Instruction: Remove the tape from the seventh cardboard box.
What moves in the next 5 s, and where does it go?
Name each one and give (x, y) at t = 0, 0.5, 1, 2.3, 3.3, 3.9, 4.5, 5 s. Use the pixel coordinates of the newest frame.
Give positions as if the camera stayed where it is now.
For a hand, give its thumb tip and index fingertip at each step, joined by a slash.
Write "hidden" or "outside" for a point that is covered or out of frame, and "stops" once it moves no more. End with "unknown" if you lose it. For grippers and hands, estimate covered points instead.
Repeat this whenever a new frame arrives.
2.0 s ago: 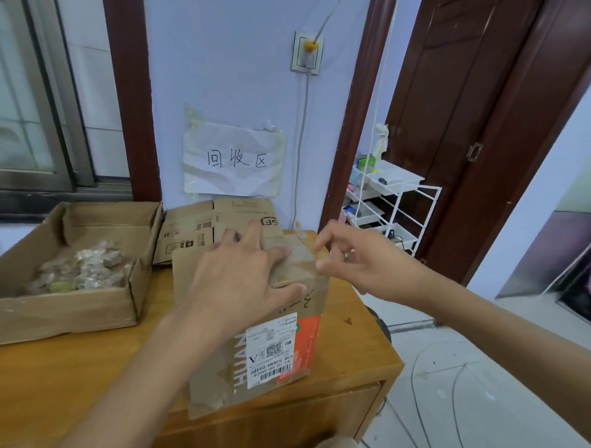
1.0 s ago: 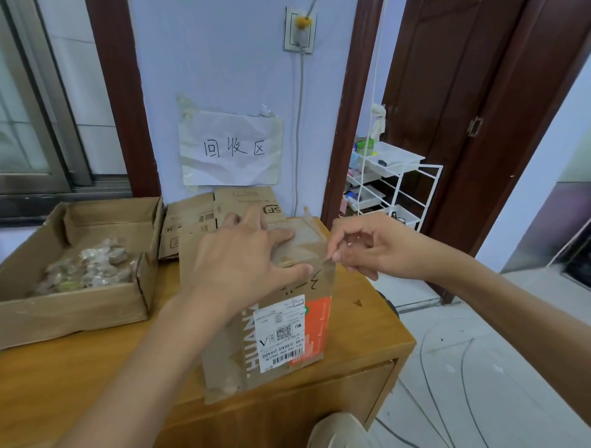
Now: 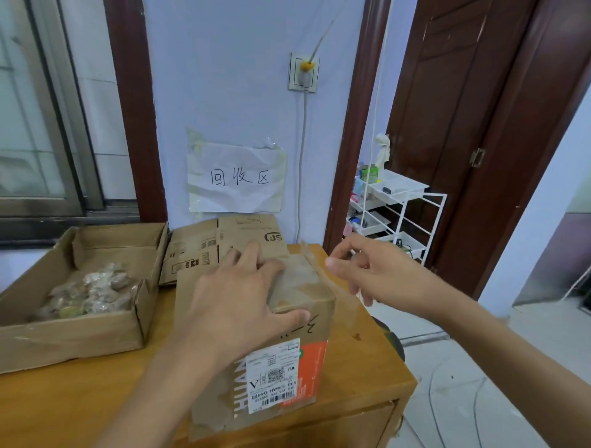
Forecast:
brown cardboard box with white lettering and orange patch: (259, 340) (257, 339) (260, 335) (248, 337) (256, 334) (242, 263) (258, 372) (276, 299)
strip of clear packing tape: (328, 282) (335, 285) (319, 277) (306, 264) (323, 266) (337, 245) (322, 430) (337, 304)
left hand: (313, 307)/(288, 259) (307, 308)/(321, 282) (308, 306)/(320, 283) (302, 312)/(302, 289) (305, 314)/(308, 297) (222, 187)/(212, 207) (257, 374)/(211, 329) (273, 347)/(250, 278)
right hand: (327, 262)/(333, 259) (331, 281)/(309, 246) (315, 281)/(306, 263) (305, 274)/(308, 275) (299, 267)/(318, 261) (320, 216)/(323, 229) (363, 365)/(334, 385) (338, 262)/(332, 249)

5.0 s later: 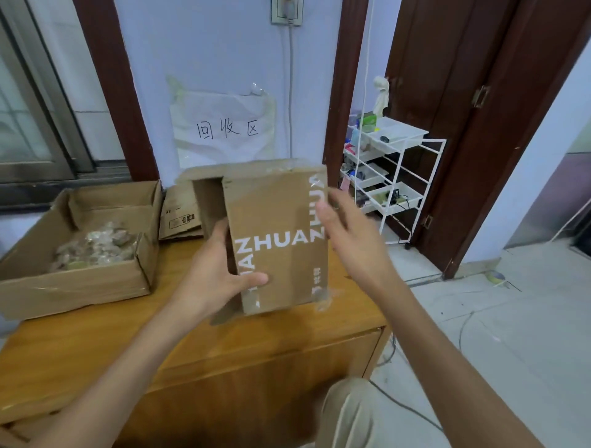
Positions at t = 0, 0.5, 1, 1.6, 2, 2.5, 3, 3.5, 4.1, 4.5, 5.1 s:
brown cardboard box with white lettering and orange patch: (266, 238) (227, 261) (228, 263) (225, 268) stops
strip of clear packing tape: (323, 240) (288, 257) (278, 230) (271, 224) (274, 227) (274, 226) (283, 232) (276, 223) (270, 212) (275, 219) (270, 213)
left hand: (266, 282)/(241, 222) (188, 288)/(178, 281) (259, 218)/(262, 194) (265, 235)/(250, 236) (262, 231)/(250, 233) (264, 230)/(247, 235) (264, 231)/(248, 234) (260, 229)/(252, 223) (258, 227)/(249, 225) (256, 230)/(246, 235) (258, 227)/(247, 234)
right hand: (321, 198)/(317, 189) (303, 216)/(292, 191) (274, 232)/(277, 222) (273, 225)/(277, 221) (281, 219)/(293, 221) (274, 220)/(299, 225) (290, 221)/(300, 236) (271, 210)/(297, 220) (259, 210)/(290, 225) (276, 215)/(293, 223) (265, 213)/(292, 211)

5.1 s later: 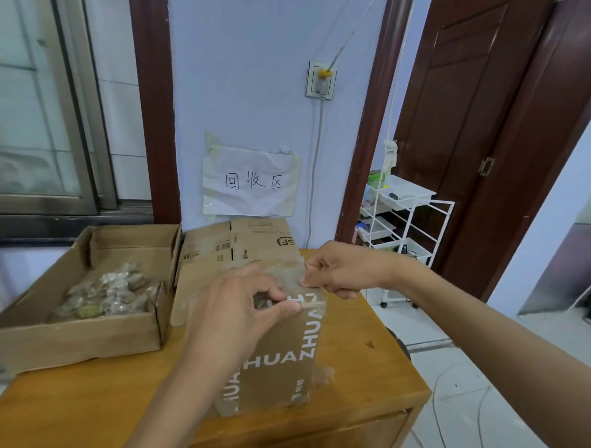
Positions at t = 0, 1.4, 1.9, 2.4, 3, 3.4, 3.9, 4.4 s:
brown cardboard box with white lettering and orange patch: (259, 337) (280, 271) (307, 336) (301, 342) (325, 336) (311, 354) (285, 351) (292, 359)
strip of clear packing tape: (309, 282) (323, 254) (281, 289) (273, 298) (278, 331) (302, 335) (337, 355) (350, 370)
left hand: (304, 301)/(286, 304) (281, 201)/(272, 179) (277, 293)/(271, 294) (260, 295)/(261, 291) (269, 340)/(265, 352) (294, 344)/(280, 350) (335, 372)/(319, 318) (349, 384)/(335, 326)
right hand: (301, 279)/(329, 280) (311, 180)/(333, 195) (278, 282)/(275, 284) (271, 291)/(268, 291) (283, 322)/(280, 327) (319, 319)/(310, 319) (344, 368)/(347, 342) (345, 369)/(355, 374)

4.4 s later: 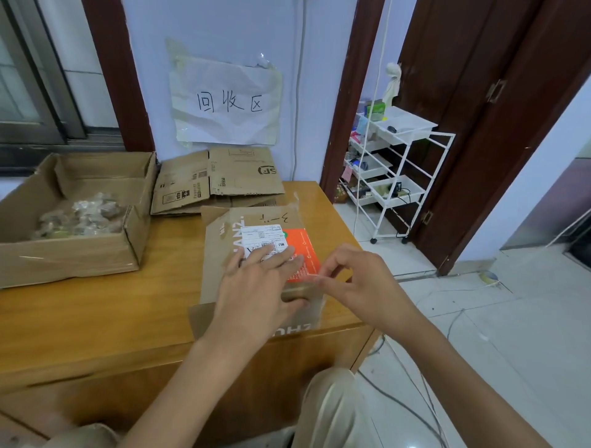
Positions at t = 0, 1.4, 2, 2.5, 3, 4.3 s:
brown cardboard box with white lettering and orange patch: (260, 272) (233, 247) (249, 246) (243, 244) stops
strip of clear packing tape: (314, 280) (307, 223) (318, 221) (314, 212) (311, 212) (312, 203)
left hand: (314, 293)/(305, 243) (299, 284)/(298, 169) (297, 263)/(310, 167) (303, 247)/(301, 165) (305, 249)/(299, 166) (303, 245)/(298, 171)
right hand: (310, 279)/(319, 283) (308, 200)/(312, 224) (303, 250)/(319, 233) (308, 237)/(307, 216) (314, 240)/(327, 230) (305, 220)/(309, 198)

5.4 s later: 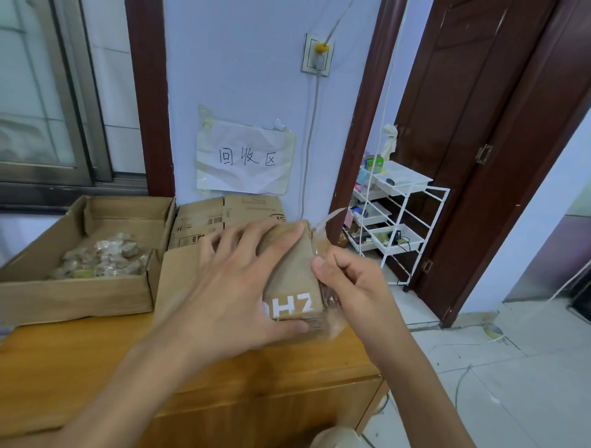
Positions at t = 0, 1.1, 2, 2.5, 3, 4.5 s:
brown cardboard box with white lettering and orange patch: (254, 286) (222, 310) (266, 304) (268, 303) (267, 304) (261, 303)
strip of clear packing tape: (325, 263) (297, 278) (341, 269) (340, 279) (334, 273) (338, 289)
left hand: (311, 332)/(300, 227) (278, 344)/(253, 251) (315, 274)/(286, 252) (313, 283)/(286, 241) (313, 279)/(286, 240) (312, 272)/(286, 245)
right hand: (314, 258)/(338, 293) (301, 278)/(295, 301) (355, 261)/(361, 283) (317, 265)/(316, 247) (320, 255)/(328, 262) (336, 258)/(317, 275)

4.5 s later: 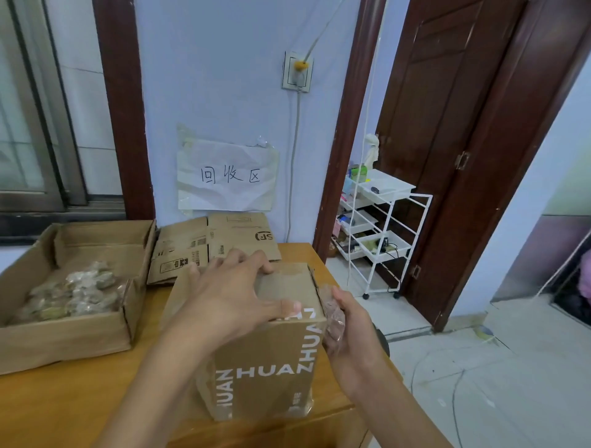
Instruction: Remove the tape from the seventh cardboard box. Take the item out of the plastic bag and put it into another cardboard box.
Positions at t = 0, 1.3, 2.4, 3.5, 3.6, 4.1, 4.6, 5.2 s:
brown cardboard box with white lettering and orange patch: (251, 340) (287, 344) (271, 335) (245, 331) stops
strip of clear packing tape: (332, 316) (360, 364) (340, 271) (349, 267) (352, 259) (325, 377) (271, 401) (260, 416)
left hand: (304, 302)/(276, 272) (343, 302)/(311, 278) (278, 298)/(277, 275) (305, 284)/(316, 270) (335, 296)/(338, 273) (317, 347)/(326, 330) (239, 374)/(281, 364) (270, 425)/(267, 409)
right hand: (328, 284)/(310, 301) (364, 363)/(347, 358) (336, 258)/(352, 273) (372, 264)/(372, 264) (377, 255)/(378, 252) (330, 314)/(309, 314) (291, 388)/(277, 388) (271, 394)/(267, 393)

